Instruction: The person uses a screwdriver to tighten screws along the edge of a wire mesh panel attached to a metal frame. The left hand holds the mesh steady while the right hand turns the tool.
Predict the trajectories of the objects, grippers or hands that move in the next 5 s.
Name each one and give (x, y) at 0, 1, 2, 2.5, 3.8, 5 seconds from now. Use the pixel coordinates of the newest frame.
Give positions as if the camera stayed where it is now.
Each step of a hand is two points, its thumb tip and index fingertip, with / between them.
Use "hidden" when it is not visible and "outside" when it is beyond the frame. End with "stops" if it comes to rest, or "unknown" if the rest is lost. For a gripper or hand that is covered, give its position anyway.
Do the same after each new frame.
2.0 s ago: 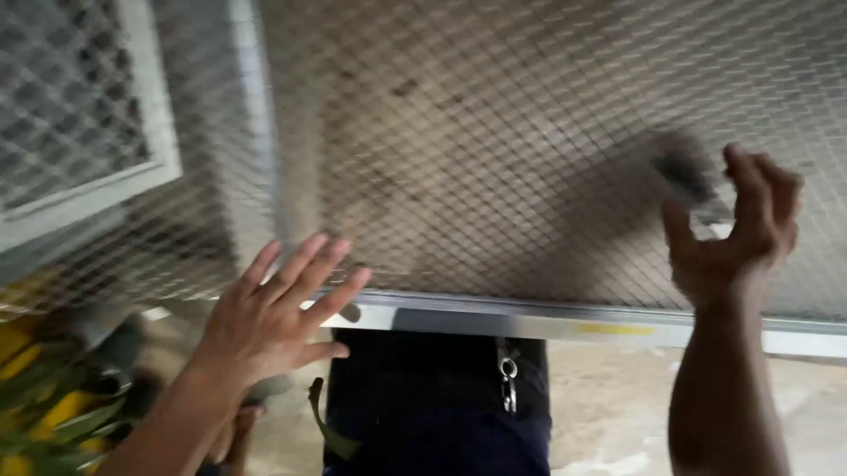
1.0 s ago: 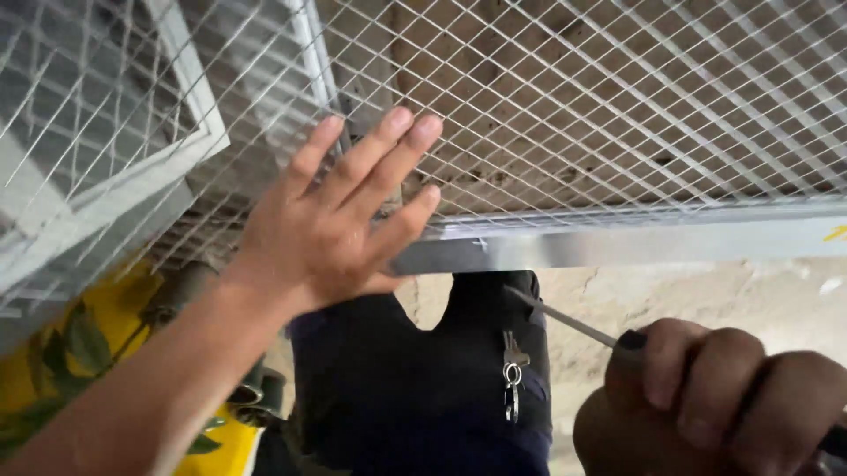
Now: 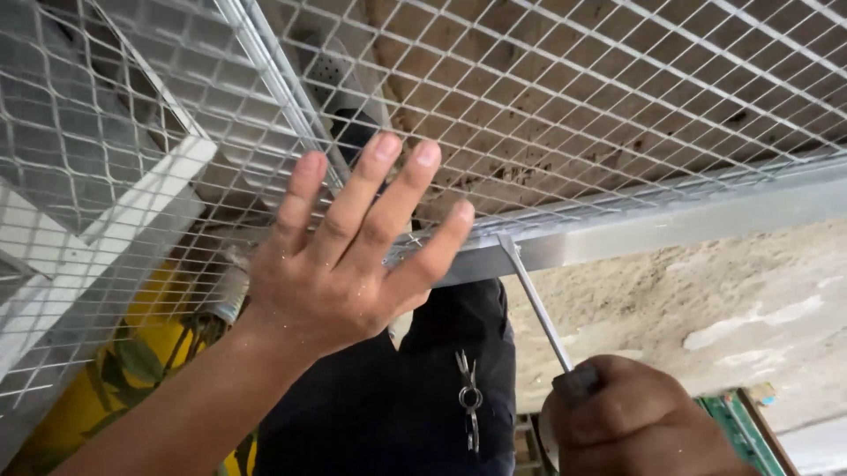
flathead screwdriver with black handle: (572, 377) (553, 356) (529, 364) (540, 386) (491, 393) (499, 334)
left hand: (454, 219)/(468, 202) (437, 188)/(467, 188) (453, 204)/(444, 191) (451, 212)/(450, 224) (426, 222)/(399, 235) (436, 208)/(417, 221)
right hand: (558, 427)/outside (531, 389)/(561, 460) (503, 422)/(527, 465) outside (515, 434)/outside (562, 408)/(587, 389)

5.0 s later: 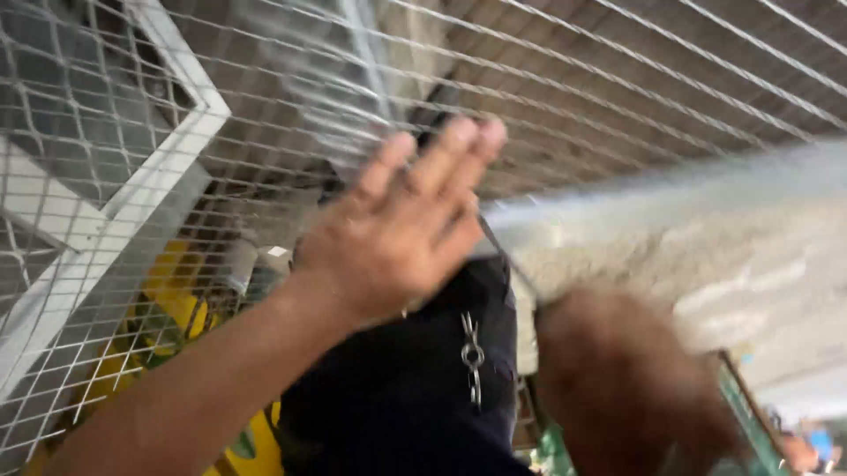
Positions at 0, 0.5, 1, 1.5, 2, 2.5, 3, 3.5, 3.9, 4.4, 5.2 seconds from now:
flathead screwdriver with black handle: (544, 305) (549, 306) (536, 319) (629, 350) (630, 327) (678, 329) (678, 320) (690, 299) (743, 319) outside (829, 326)
left hand: (485, 201)/(467, 211) (481, 197)/(458, 220) (477, 191)/(452, 222) (474, 193)/(456, 214) (490, 202)/(485, 191) (479, 227)/(486, 209) (480, 207)/(481, 205) (482, 259)/(476, 204) (487, 254)/(487, 202) (501, 270)/(502, 199) (513, 289)/(509, 200)
right hand: (602, 359)/(615, 348) (558, 430)/(611, 432) (551, 420)/(567, 436) (552, 369)/(574, 416) (579, 374)/(662, 434) (666, 410)/(698, 453) (716, 392)/(762, 430) (722, 425)/(742, 441) (754, 410)/(786, 441) outside outside

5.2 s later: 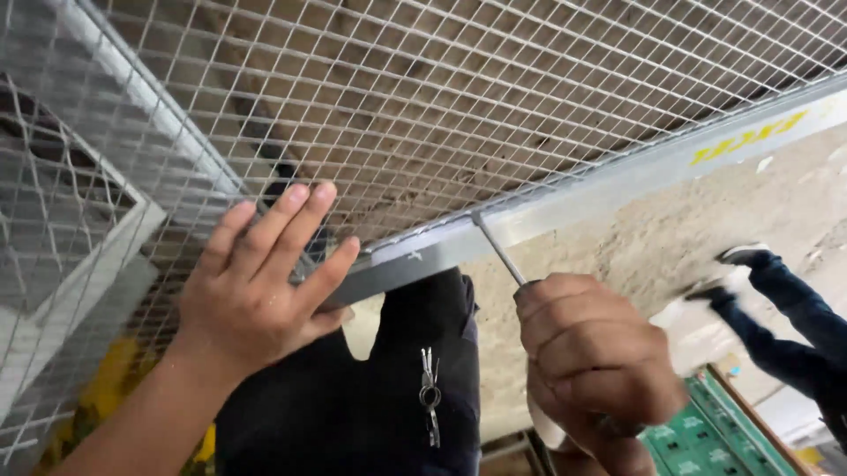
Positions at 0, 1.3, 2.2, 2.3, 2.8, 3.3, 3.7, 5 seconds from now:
flathead screwdriver with black handle: (525, 288) (558, 254) (616, 282) (609, 293) (590, 250) (587, 258) (592, 252) (627, 240)
left hand: (367, 313)/(353, 240) (468, 234)/(461, 195) (472, 217)/(471, 195) (476, 217)/(477, 189) (474, 231)/(489, 188) (463, 224)/(484, 188) (455, 248)/(485, 191) (475, 240)/(486, 189)
right hand: (633, 461)/(571, 393) (582, 331)/(627, 356) (639, 296)/(681, 336) (645, 316)/(658, 335) (639, 309)/(640, 357) (633, 324)/(674, 349) (668, 342)/(665, 355) (680, 337)/(710, 341)

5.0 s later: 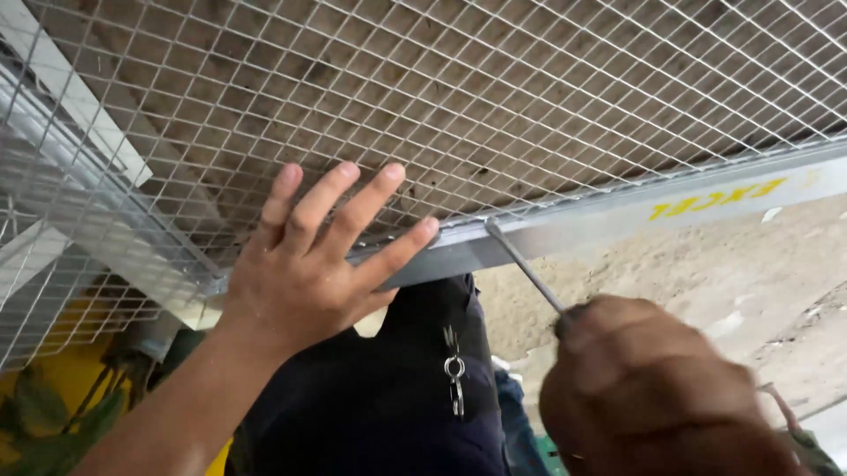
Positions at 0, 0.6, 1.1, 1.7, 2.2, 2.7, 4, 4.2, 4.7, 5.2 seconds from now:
flathead screwdriver with black handle: (565, 317) (539, 327) (607, 335) (612, 304) (604, 303) (644, 317) (703, 310) (704, 322) outside outside
left hand: (423, 273)/(435, 225) (406, 256)/(433, 220) (410, 259)/(435, 221) (425, 286)/(434, 223) (406, 256)/(430, 220) (421, 277)/(429, 223) (437, 291)/(438, 220) (437, 291)/(446, 224) (420, 297)/(421, 227) (405, 303)/(396, 214)
right hand: (597, 448)/(632, 457) (531, 390)/(573, 446) (621, 374)/(657, 421) (611, 365)/(718, 439) (643, 370)/(695, 426) (618, 354)/(721, 428) (751, 396)/(786, 439) outside/(818, 427) outside outside

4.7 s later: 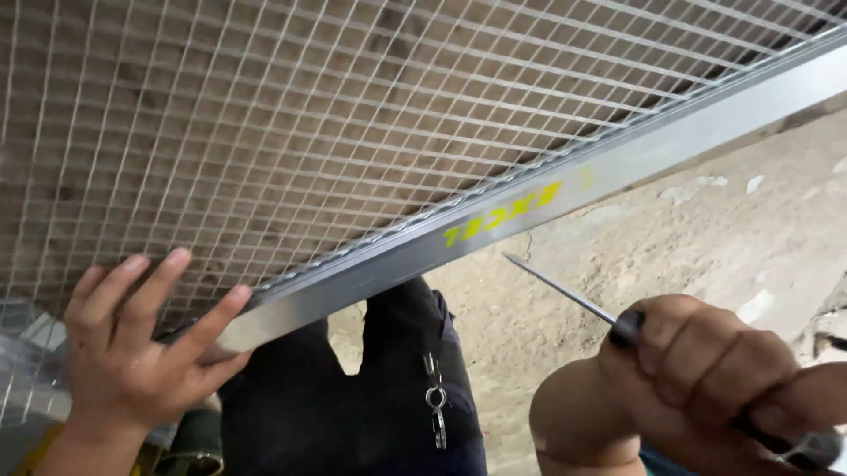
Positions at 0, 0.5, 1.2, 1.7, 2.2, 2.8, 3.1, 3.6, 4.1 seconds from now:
flathead screwdriver with black handle: (622, 327) (633, 277) (632, 303) (566, 270) (535, 282) (567, 283) (522, 266) (556, 293) (561, 292)
left hand: (259, 351)/(244, 287) (257, 359)/(218, 279) (411, 284)/(365, 196) (400, 278)/(361, 198) (386, 272)/(362, 203) (378, 249)/(360, 197) (360, 230)/(357, 200) (351, 213)/(355, 197) (350, 210)/(356, 195)
right hand: outside/(757, 424) (790, 441)/(721, 360) (705, 312)/(746, 358) (598, 281)/(632, 333) (532, 305)/(608, 353) (590, 313)/(584, 319) (540, 302)/(581, 328) (579, 322)/(595, 307) (582, 311)/(575, 317)

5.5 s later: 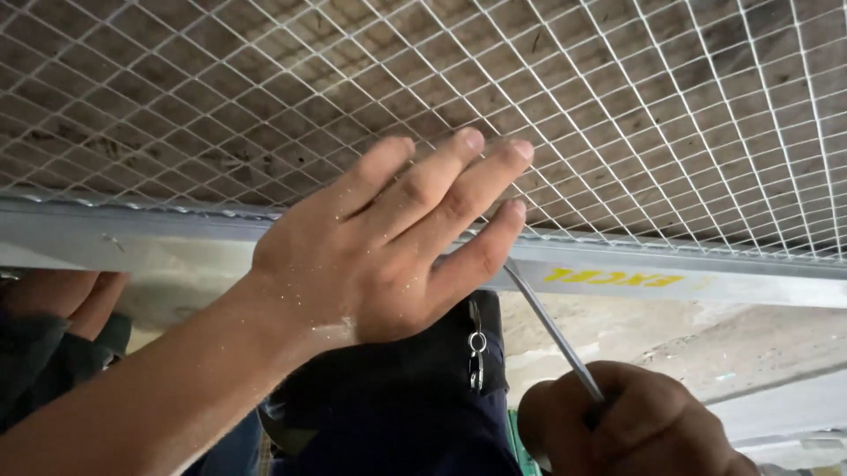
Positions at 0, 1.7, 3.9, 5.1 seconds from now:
flathead screwdriver with black handle: (600, 401) (690, 422) (713, 395) (748, 388)
left hand: (496, 210)/(520, 202) (485, 227)/(527, 217) (478, 292)/(505, 207) (467, 293)/(487, 201)
right hand: (612, 421)/(639, 428) (680, 459)/(721, 468) (674, 401)/(755, 472) (755, 426)/outside

